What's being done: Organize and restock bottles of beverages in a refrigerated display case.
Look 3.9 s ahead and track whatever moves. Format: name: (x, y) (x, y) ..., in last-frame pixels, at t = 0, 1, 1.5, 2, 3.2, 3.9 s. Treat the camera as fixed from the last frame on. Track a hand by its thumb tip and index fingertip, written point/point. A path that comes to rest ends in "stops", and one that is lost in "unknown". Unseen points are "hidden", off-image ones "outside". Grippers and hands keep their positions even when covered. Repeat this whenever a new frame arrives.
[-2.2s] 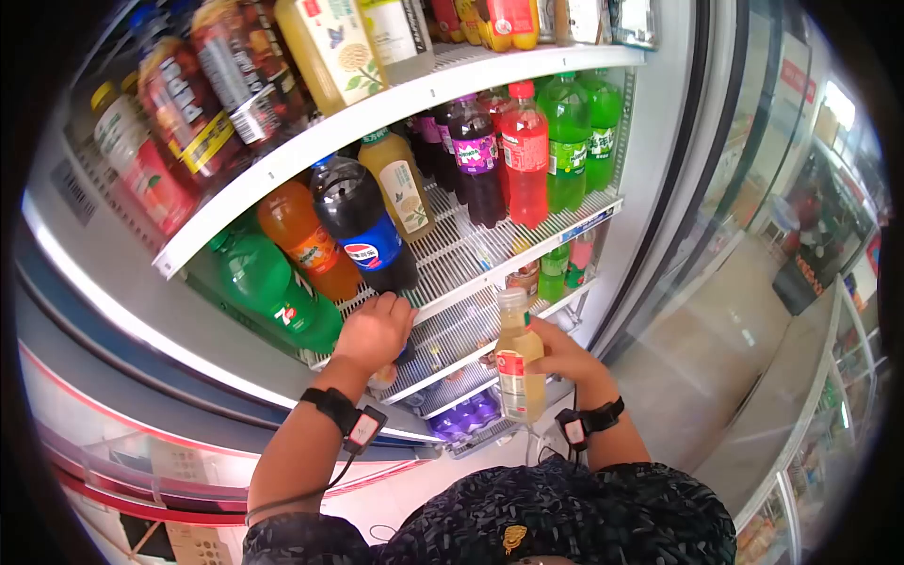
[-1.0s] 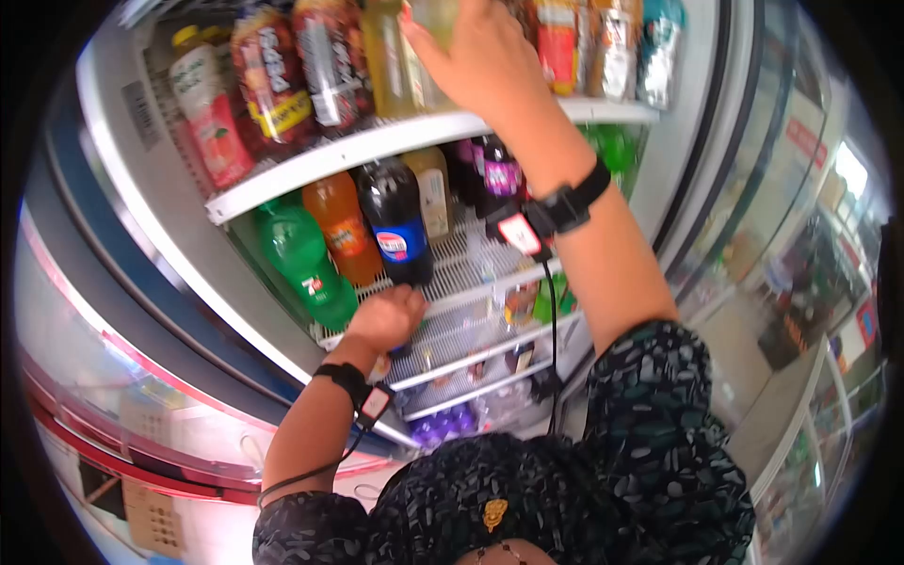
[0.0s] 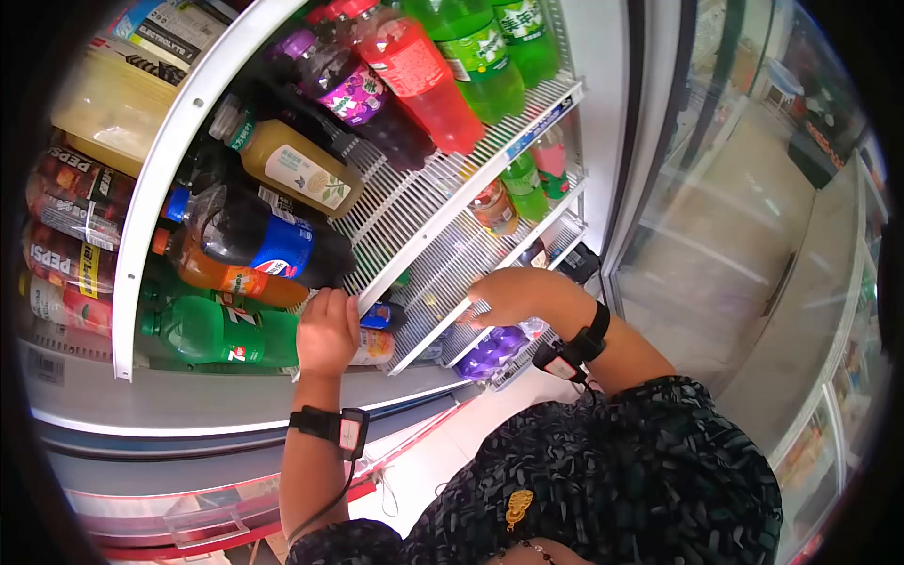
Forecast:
right hand: (472, 321)/(476, 299) (491, 320)/(499, 303) (495, 324)/(498, 305) (457, 281)/(456, 264) (450, 263)/(447, 239) (459, 216)/(458, 176)

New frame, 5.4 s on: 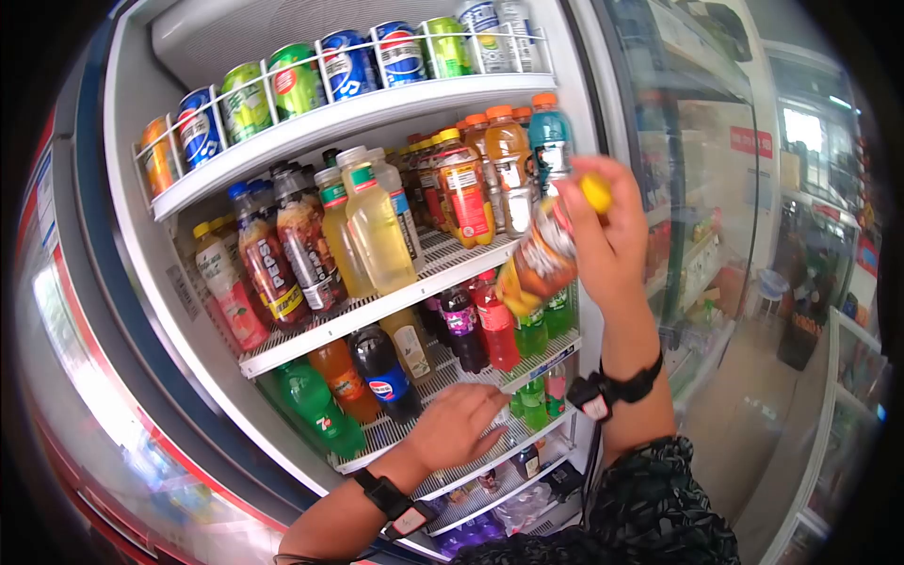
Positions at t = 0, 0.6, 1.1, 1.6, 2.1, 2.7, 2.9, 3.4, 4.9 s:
iced tea bottle with yellow cap: (548, 250) (490, 178) (481, 180) (477, 229) (477, 229) (477, 229) (477, 229) (477, 229) hidden
left hand: (499, 419)/(502, 387) (491, 229)/(443, 193) (513, 233)/(445, 194) (496, 325)/(485, 260) (436, 540)/(441, 525) (417, 550)/(419, 536) (360, 481)/(364, 469) (386, 437)/(400, 422) (411, 428)/(424, 412)
right hand: (563, 176)/(569, 150) (473, 112)/(483, 97) (462, 141)/(485, 104) (547, 256)/(565, 232) (563, 373)/(562, 368) (501, 498)/(500, 488) (487, 529)/(488, 517) (524, 540)/(520, 527) outside

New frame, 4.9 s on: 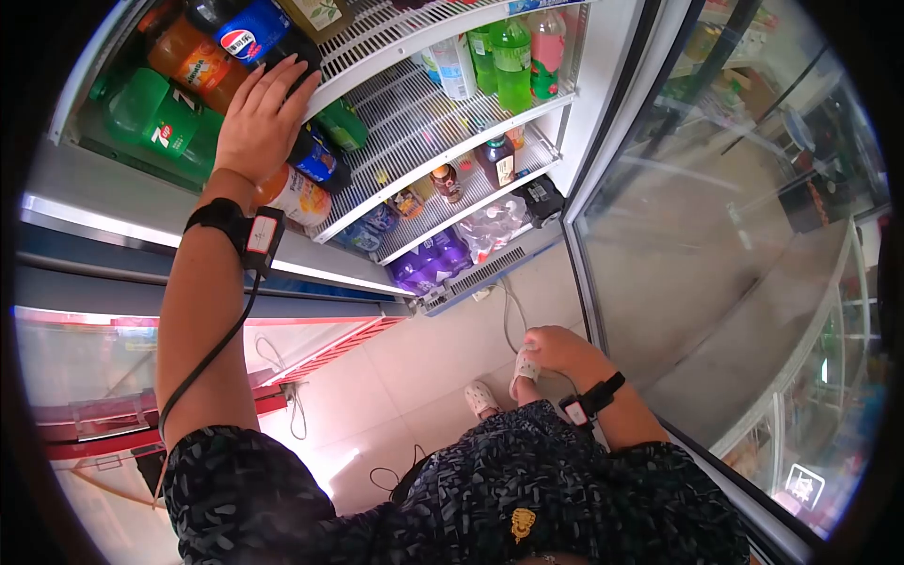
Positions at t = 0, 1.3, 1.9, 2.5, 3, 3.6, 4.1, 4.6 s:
right hand: (524, 352)/(528, 339) (590, 399)/(600, 386) stops

